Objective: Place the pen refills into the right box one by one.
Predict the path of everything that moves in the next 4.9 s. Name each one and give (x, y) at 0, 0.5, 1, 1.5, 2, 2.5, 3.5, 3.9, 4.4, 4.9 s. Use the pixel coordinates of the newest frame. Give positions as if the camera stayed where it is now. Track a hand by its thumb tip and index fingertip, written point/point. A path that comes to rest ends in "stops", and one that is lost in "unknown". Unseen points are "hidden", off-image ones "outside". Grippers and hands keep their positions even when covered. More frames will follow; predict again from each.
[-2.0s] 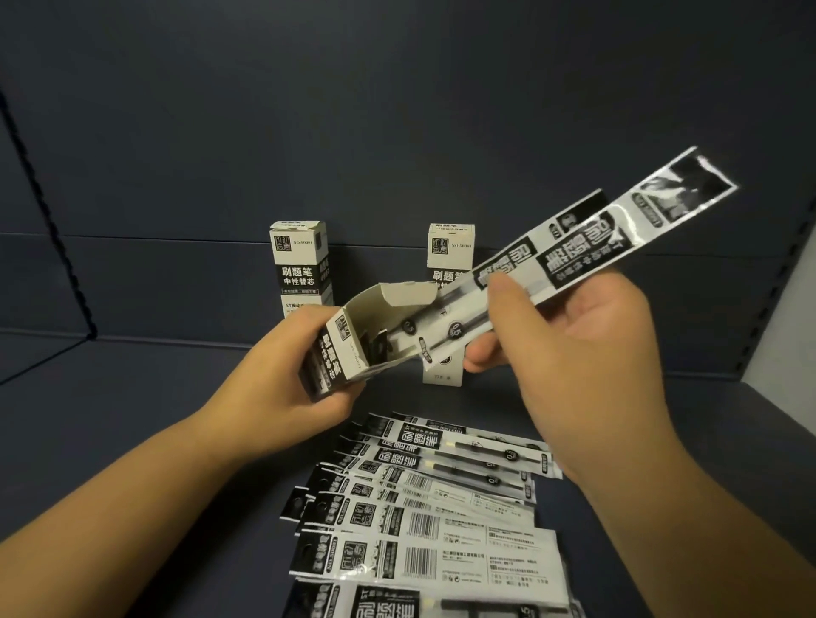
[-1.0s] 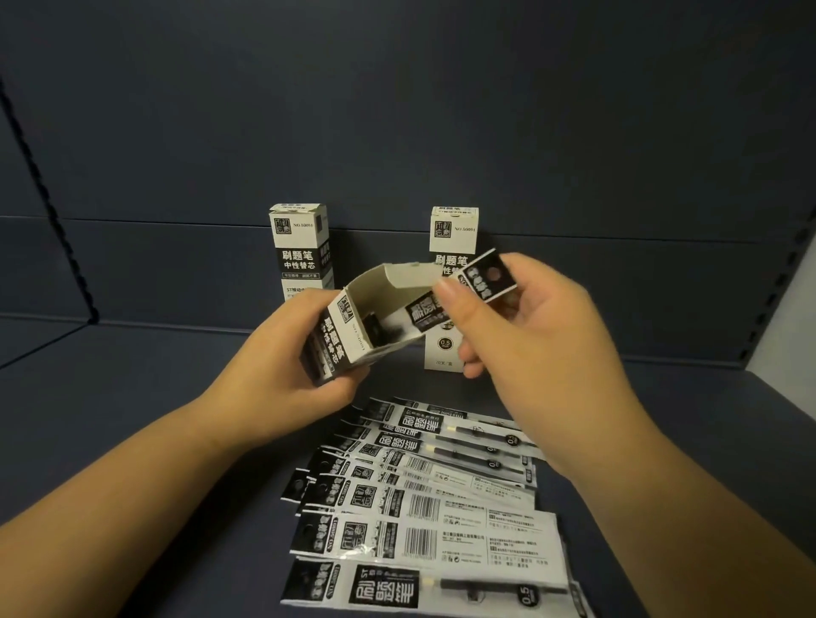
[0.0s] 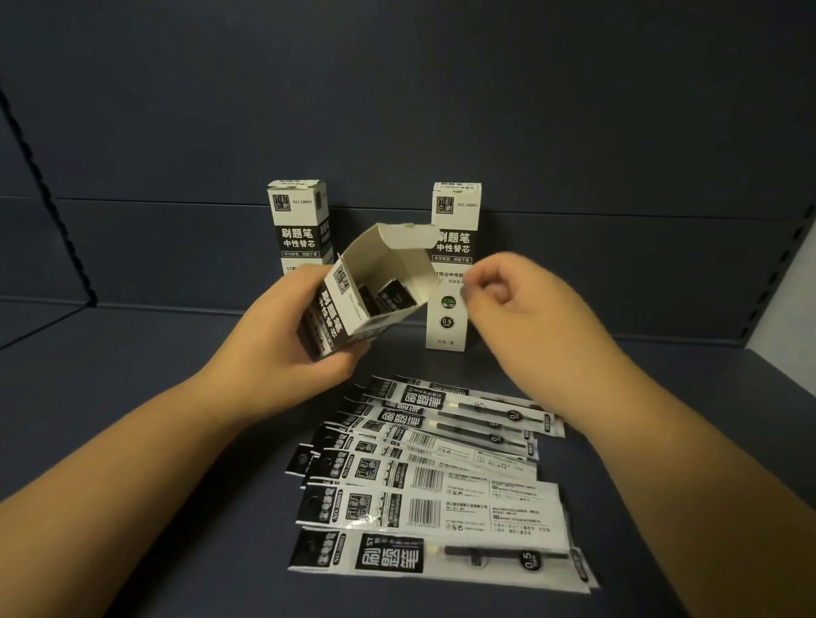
pair of packaged pen refills: (465, 405) (443, 402) (453, 387) (477, 340) (486, 274) (512, 222) (492, 242) (454, 271) (424, 291) (404, 304)
right hand: (459, 287)/(452, 286) (451, 404)/(440, 391) (471, 386)/(456, 404) (463, 324)/(455, 341) (478, 283)/(465, 280) (507, 229)/(489, 224) (426, 277)/(427, 259) (400, 301)/(417, 287) (382, 301)/(400, 297) (400, 289)/(420, 293)

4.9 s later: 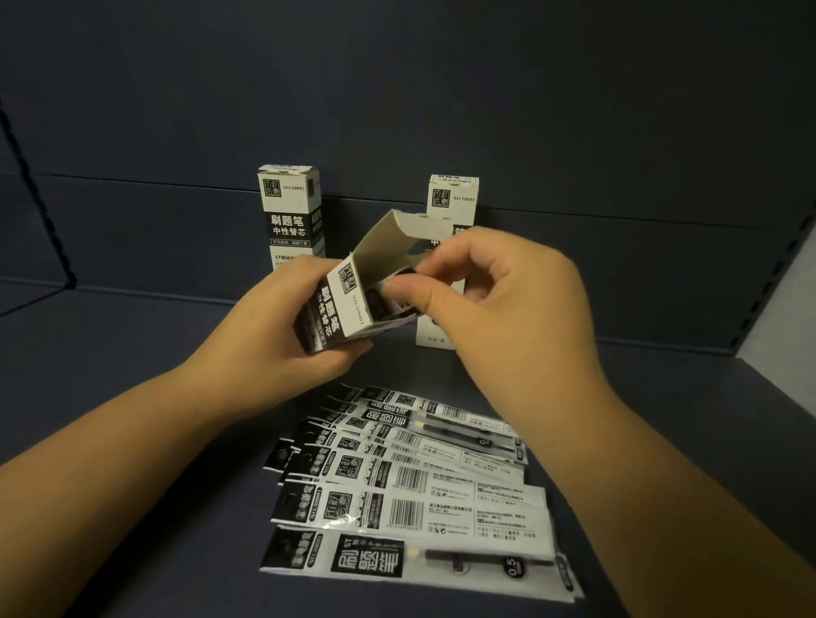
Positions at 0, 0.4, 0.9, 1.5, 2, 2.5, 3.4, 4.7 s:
open pen refill box: (353, 288) (356, 283) (354, 283) (364, 274) (359, 266) (344, 264) (346, 278) (375, 302)
pair of packaged pen refills: (436, 413) (436, 413) (425, 399) (421, 373) (457, 358) (475, 313) (498, 232) (488, 237)
left hand: (368, 345)/(364, 276) (362, 343)/(356, 271) (356, 340)/(353, 269) (360, 329)/(358, 256) (358, 325)/(355, 253) (353, 326)/(352, 251) (356, 333)/(355, 265) (380, 352)/(386, 288)
right hand: (390, 279)/(411, 284) (451, 242)/(443, 275) (427, 424)/(430, 406) (443, 379)/(424, 384) (458, 349)/(443, 358) (477, 311)/(466, 312) (518, 239)/(522, 231) (451, 274)/(448, 271)

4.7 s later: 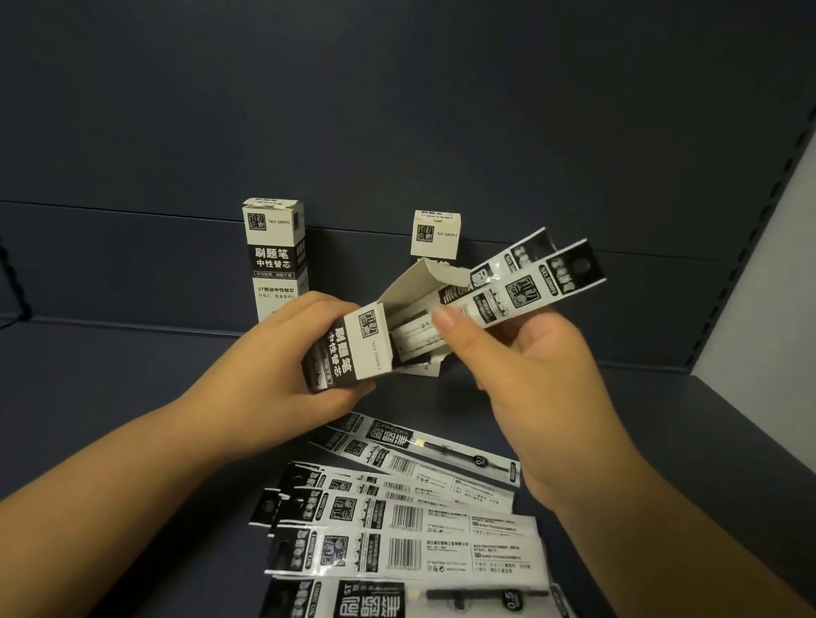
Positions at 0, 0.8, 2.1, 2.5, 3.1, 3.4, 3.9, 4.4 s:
open pen refill box: (366, 338) (372, 341) (377, 319) (378, 320) (379, 321) (371, 317) (356, 305) (349, 301)
pair of packaged pen refills: (491, 296) (453, 339) hidden hidden hidden hidden hidden hidden
pair of packaged pen refills: (418, 459) (418, 459) (398, 445) (411, 444) (441, 428) (448, 401) (473, 348) (484, 335)
left hand: (372, 388)/(376, 323) (376, 390)/(379, 327) (379, 378)/(374, 309) (382, 378)/(375, 313) (379, 378)/(374, 316) (376, 374)/(371, 311) (365, 368)/(360, 297) (359, 364)/(355, 295)
right hand: (444, 315)/(441, 311) (419, 333)/(420, 324) (373, 457)/(398, 404) (404, 440)/(394, 441) (450, 430)/(439, 445) (449, 410)/(443, 423) (464, 336)/(456, 329) (485, 304)/(469, 307)

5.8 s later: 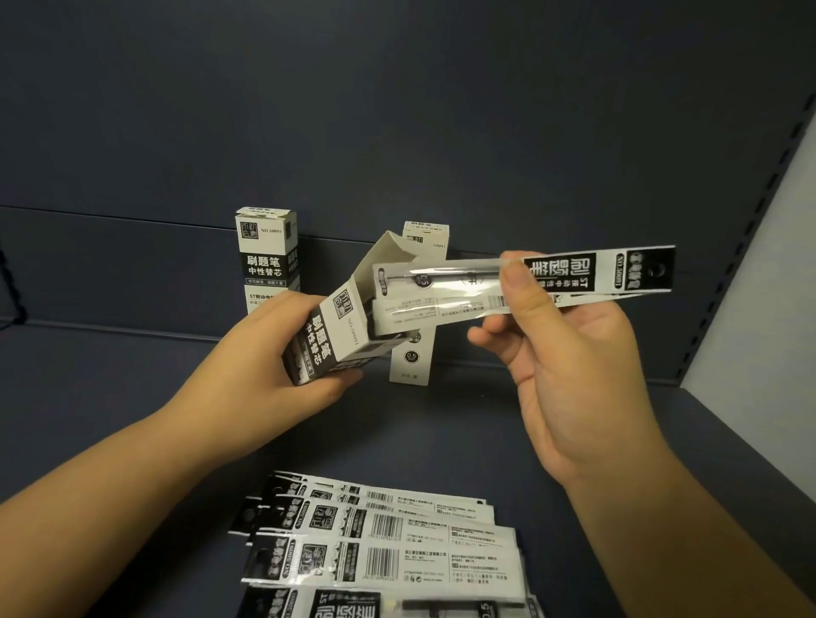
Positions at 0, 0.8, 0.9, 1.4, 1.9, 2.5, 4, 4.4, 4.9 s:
open pen refill box: (347, 321) (369, 348) (368, 347) (367, 343) (373, 353) (353, 318) (356, 318) (355, 316) (345, 321)
pair of packaged pen refills: (523, 285) (452, 329) (453, 327) (425, 343) (417, 358) hidden hidden hidden hidden
pair of packaged pen refills: (383, 558) (383, 558) (383, 558) (383, 558) (383, 558) (383, 558) (411, 457) (416, 436) (436, 355)
left hand: (357, 380)/(356, 321) (373, 397)/(373, 336) (374, 396)/(373, 335) (371, 393)/(372, 332) (378, 398)/(380, 339) (357, 375)/(353, 308) stops
right hand: (507, 274)/(495, 266) (426, 333)/(417, 328) (427, 328)/(420, 313) (430, 331)/(427, 317) (412, 363)/(397, 356) (367, 518)/(380, 466) (407, 451)/(402, 467) (410, 429)/(411, 446) (435, 360)/(418, 344)

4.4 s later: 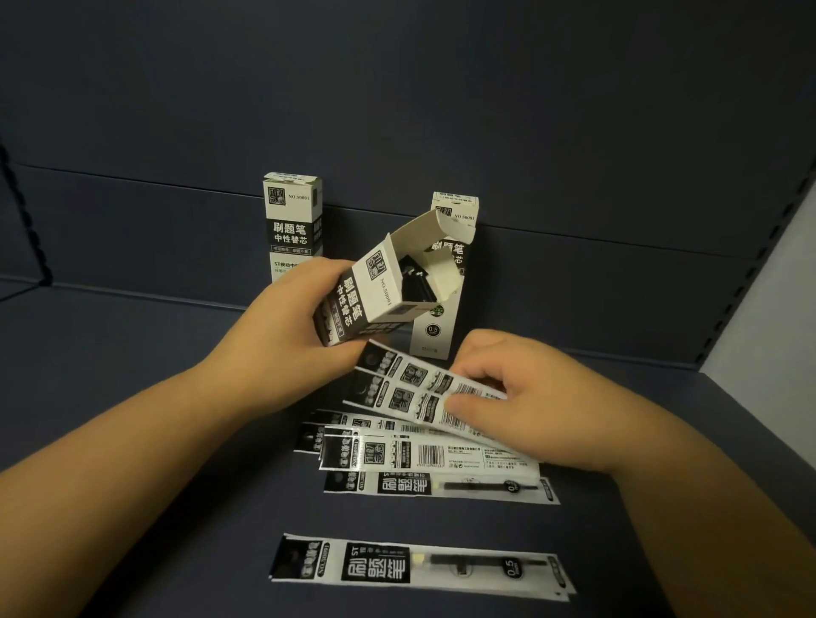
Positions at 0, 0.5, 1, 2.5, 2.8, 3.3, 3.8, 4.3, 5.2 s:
open pen refill box: (384, 284) (375, 289) (378, 284) (398, 315) (395, 312) (400, 317) (393, 309) (400, 316) (379, 288)
pair of packaged pen refills: (446, 403) (473, 322) (500, 311) (522, 279) (519, 279) (492, 290) (452, 302) (445, 312) hidden
pair of packaged pen refills: (427, 451) (427, 451) (427, 451) (427, 451) (427, 451) (427, 451) (427, 451) (427, 451) (433, 435)
left hand: (379, 342)/(378, 275) (386, 341)/(381, 280) (384, 339)/(382, 285) (403, 366)/(405, 305) (405, 361)/(402, 303) (408, 365)/(407, 305) (400, 359)/(399, 298) (405, 361)/(404, 299) (381, 347)/(377, 287)
right hand: (438, 396)/(438, 414) (467, 329)/(451, 312) (495, 307)/(472, 294) (465, 299)/(467, 302) (475, 283)/(479, 267) (452, 300)/(486, 283) (457, 297)/(461, 284) (441, 324)/(428, 308) (418, 453)/(414, 434)

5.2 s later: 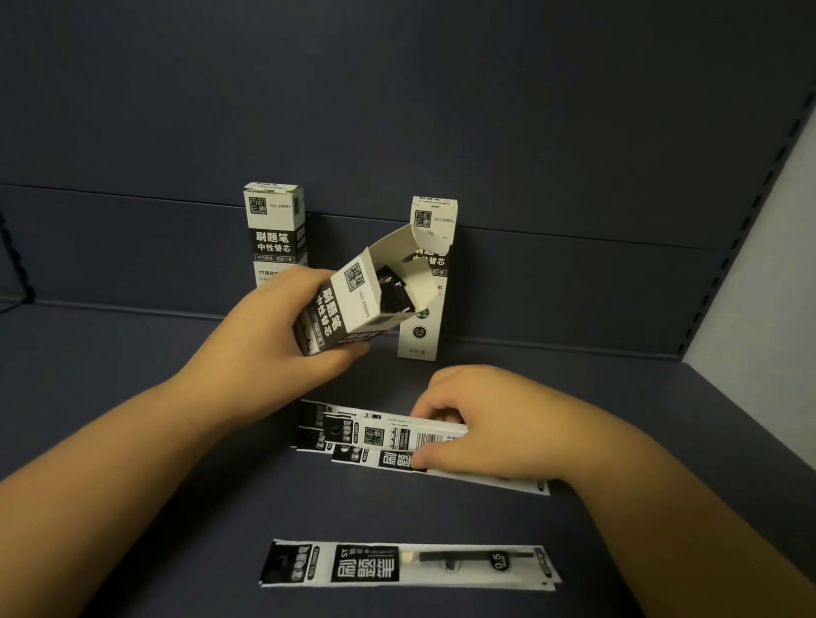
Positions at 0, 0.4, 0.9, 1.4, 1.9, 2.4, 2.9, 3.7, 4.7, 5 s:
open pen refill box: (361, 293) (361, 292) (363, 292) (352, 292) (360, 288) (356, 294) (357, 298) (369, 312) (391, 323) (388, 322)
pair of packaged pen refills: (421, 436) (429, 421) (438, 416) (436, 374) (462, 349) (492, 276) (510, 255) (490, 281) (462, 305) (440, 308)
single packaged pen refill: hidden (401, 435) (401, 435) (390, 468) stops
left hand: (365, 351)/(359, 292) (364, 348)/(361, 290) (367, 349)/(362, 289) (364, 348)/(360, 290) (364, 346)/(359, 292) (368, 345)/(361, 290) (370, 349)/(368, 295) (375, 362)/(377, 305) (396, 369)/(393, 310) (394, 369)/(394, 309)
right hand: (406, 454)/(403, 436) (414, 430)/(398, 425) (418, 422)/(413, 425) (428, 388)/(410, 387) (458, 336)/(435, 322) (507, 267)/(474, 259) (515, 252)/(508, 239) (450, 299)/(451, 278) (437, 303)/(426, 291) (426, 311)/(429, 311)

